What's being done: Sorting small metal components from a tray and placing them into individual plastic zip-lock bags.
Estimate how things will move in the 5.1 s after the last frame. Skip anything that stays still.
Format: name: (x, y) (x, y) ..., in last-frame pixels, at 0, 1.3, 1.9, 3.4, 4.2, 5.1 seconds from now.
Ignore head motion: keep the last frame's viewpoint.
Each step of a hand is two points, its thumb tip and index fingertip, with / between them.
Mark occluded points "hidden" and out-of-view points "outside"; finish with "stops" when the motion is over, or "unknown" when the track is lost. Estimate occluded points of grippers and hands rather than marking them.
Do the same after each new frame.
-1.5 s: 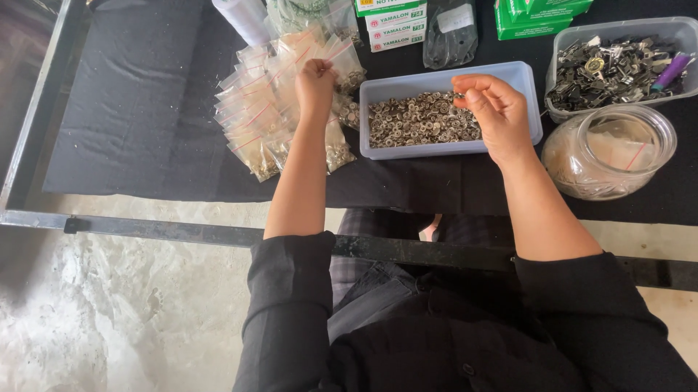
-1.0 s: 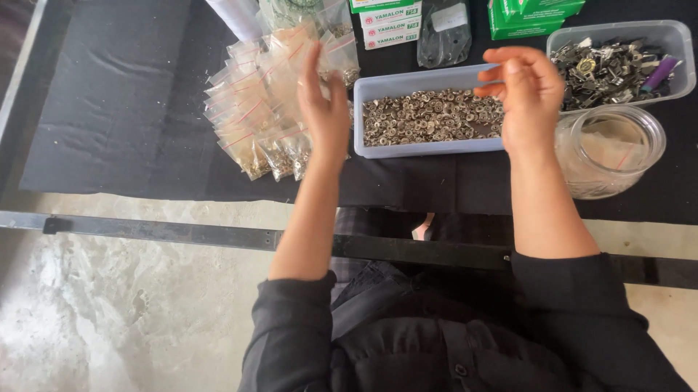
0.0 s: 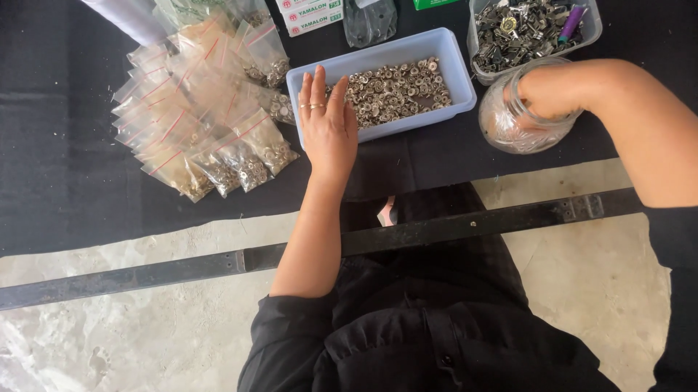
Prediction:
clear zip-lock bag with red seal: hidden (559, 72) (347, 93) (371, 108) (358, 127) (304, 81)
left hand: (343, 101)/(345, 79) (346, 104)/(349, 87) (341, 77)/(358, 72) (380, 117)/(387, 92) (375, 142)/(381, 101) (307, 90)/(299, 62)
right hand: (530, 109)/(533, 107) (592, 59)/(598, 62) (361, 124)/(365, 114) (369, 107)/(374, 120) (374, 133)/(371, 135) (389, 88)/(383, 92)

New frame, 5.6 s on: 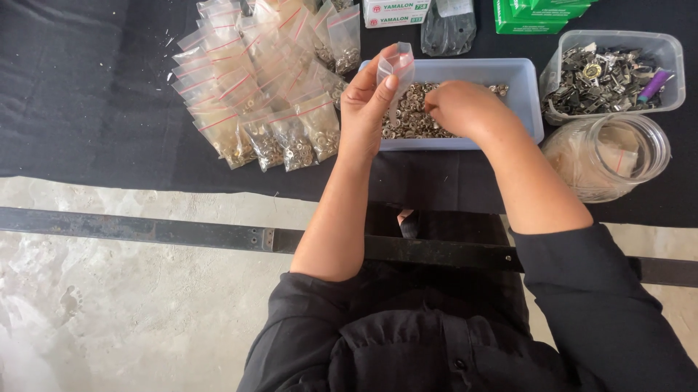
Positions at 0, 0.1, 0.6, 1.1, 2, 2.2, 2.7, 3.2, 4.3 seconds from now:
clear zip-lock bag with red seal: (396, 72) (394, 72) (411, 76) (414, 80) (426, 99) (430, 100) (431, 102) (435, 101) (437, 100)
handful of small metal snaps: hidden hidden hidden (458, 116) (479, 93) (478, 88) (464, 81) (460, 84) (461, 86)
left hand: (395, 78)/(393, 50) (392, 77)/(392, 49) (410, 86)/(409, 55) (415, 89)/(414, 58) (435, 110)/(433, 78) (434, 114)/(433, 81) (439, 110)/(437, 85) stops
right hand: (438, 109)/(432, 120) (419, 118)/(403, 110) (458, 111)/(457, 99) (447, 137)/(449, 119) (482, 86)/(477, 74) (482, 88)/(472, 73) (466, 80)/(454, 71) (459, 88)/(449, 77) (460, 88)/(451, 84)

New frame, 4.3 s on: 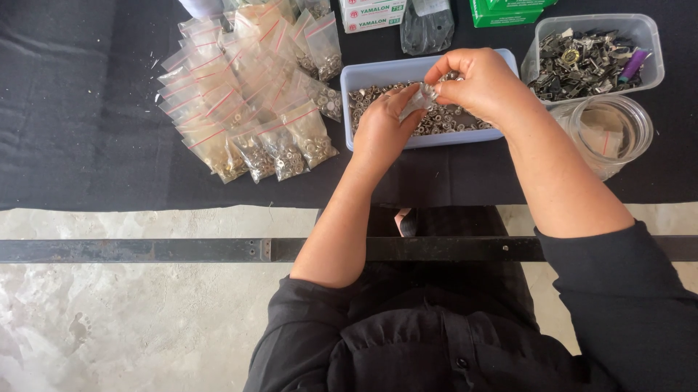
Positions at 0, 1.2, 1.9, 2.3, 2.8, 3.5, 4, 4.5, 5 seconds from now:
clear zip-lock bag with red seal: (418, 101) (417, 102) (417, 102) (417, 100) (415, 101) (406, 90) (408, 91) (409, 98) (417, 99)
handful of small metal snaps: hidden hidden hidden hidden hidden hidden (449, 108) (464, 86) (456, 72)
left hand: (422, 110)/(417, 86) (422, 110)/(419, 86) (422, 110)/(418, 87) (423, 108)/(418, 86) (423, 107)/(417, 86) (412, 98)/(405, 71) (414, 99)/(407, 72) (416, 106)/(411, 80) (422, 109)/(416, 82)
right hand: (438, 87)/(429, 85) (435, 89)/(425, 88) (442, 86)/(431, 73) (440, 89)/(427, 72) (441, 53)/(415, 54) (431, 133)/(418, 101) (448, 117)/(440, 117) (468, 79)/(460, 70) (449, 74)/(446, 69)

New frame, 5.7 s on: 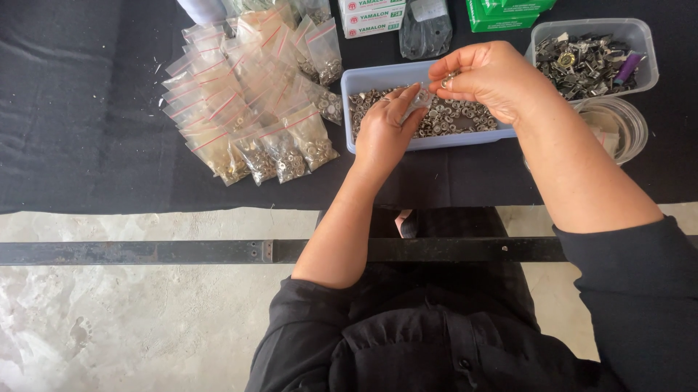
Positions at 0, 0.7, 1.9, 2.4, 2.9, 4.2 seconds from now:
handful of small metal snaps: (448, 81) (443, 82) (429, 85) hidden hidden hidden
left hand: (423, 111)/(415, 85) (423, 111)/(417, 85) (423, 111)/(417, 87) (424, 110)/(417, 86) (422, 110)/(417, 84) (395, 95)/(411, 88)
right hand: (443, 87)/(433, 75) (441, 88)/(430, 77) (434, 79)/(418, 73) (460, 49)/(410, 38) (511, 45)/(419, 25) (421, 126)/(424, 125)

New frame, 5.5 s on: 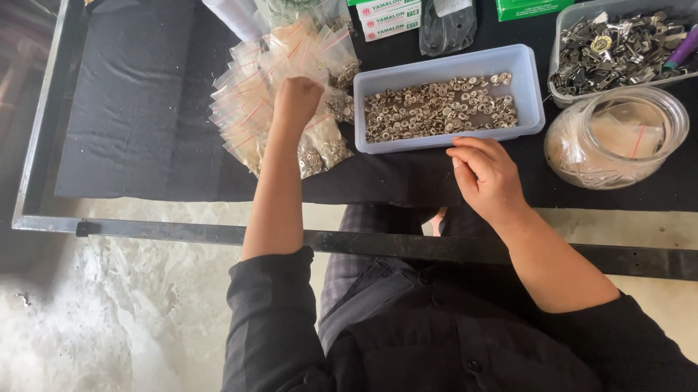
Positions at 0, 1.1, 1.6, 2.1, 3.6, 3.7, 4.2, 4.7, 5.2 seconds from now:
clear zip-lock bag with red seal: (316, 87) (334, 81) stops
clear zip-lock bag with red seal: hidden hidden hidden hidden (645, 104) (673, 87) (448, 106) (433, 117) (427, 121)
left hand: (314, 93)/(301, 98) (324, 77)/(326, 57) (338, 84)/(334, 57) (385, 73)/(371, 43) (400, 106)/(406, 88) (400, 108)/(408, 89) (446, 150)/(431, 103) (424, 126)/(424, 123) (428, 125)/(415, 122)
right hand: (456, 156)/(450, 152) (458, 154)/(451, 149) (458, 152)/(450, 149) (622, 111)/(612, 115) (668, 101)/(695, 101) (682, 89)/outside (454, 97)/(453, 109) (442, 120)/(446, 113) (438, 120)/(434, 109)

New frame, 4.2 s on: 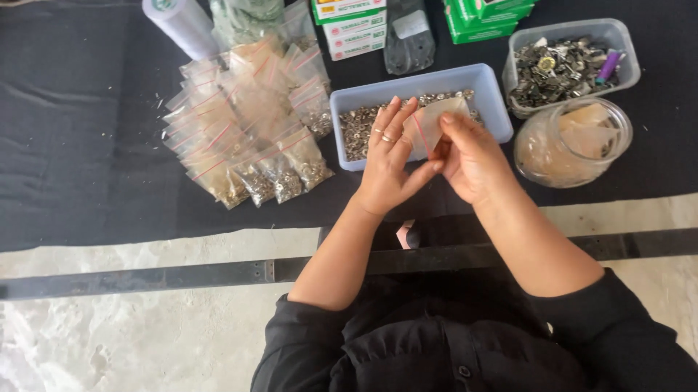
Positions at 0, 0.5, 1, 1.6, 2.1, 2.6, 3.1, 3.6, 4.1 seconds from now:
clear zip-lock bag with red seal: (436, 123) (422, 134) (421, 138) (430, 150) (423, 183) (415, 182) (375, 119) (390, 123) (393, 100)
handful of small metal snaps: hidden hidden hidden hidden hidden hidden hidden (418, 133) (424, 119)
left hand: (445, 165)/(426, 121) (416, 143)/(415, 141) (419, 142)/(406, 139) (442, 161)/(435, 137) (429, 205)/(448, 172) (430, 208)/(445, 173) (392, 135)/(372, 100) (410, 135)/(394, 100) (408, 108)/(393, 76)
right hand: (443, 114)/(441, 126) (430, 137)/(433, 130) (436, 137)/(432, 127) (421, 182)/(436, 168) (445, 188)/(438, 207) (428, 197)/(414, 196) (432, 128)/(429, 108) (415, 148)/(423, 142) (423, 137)/(417, 120)

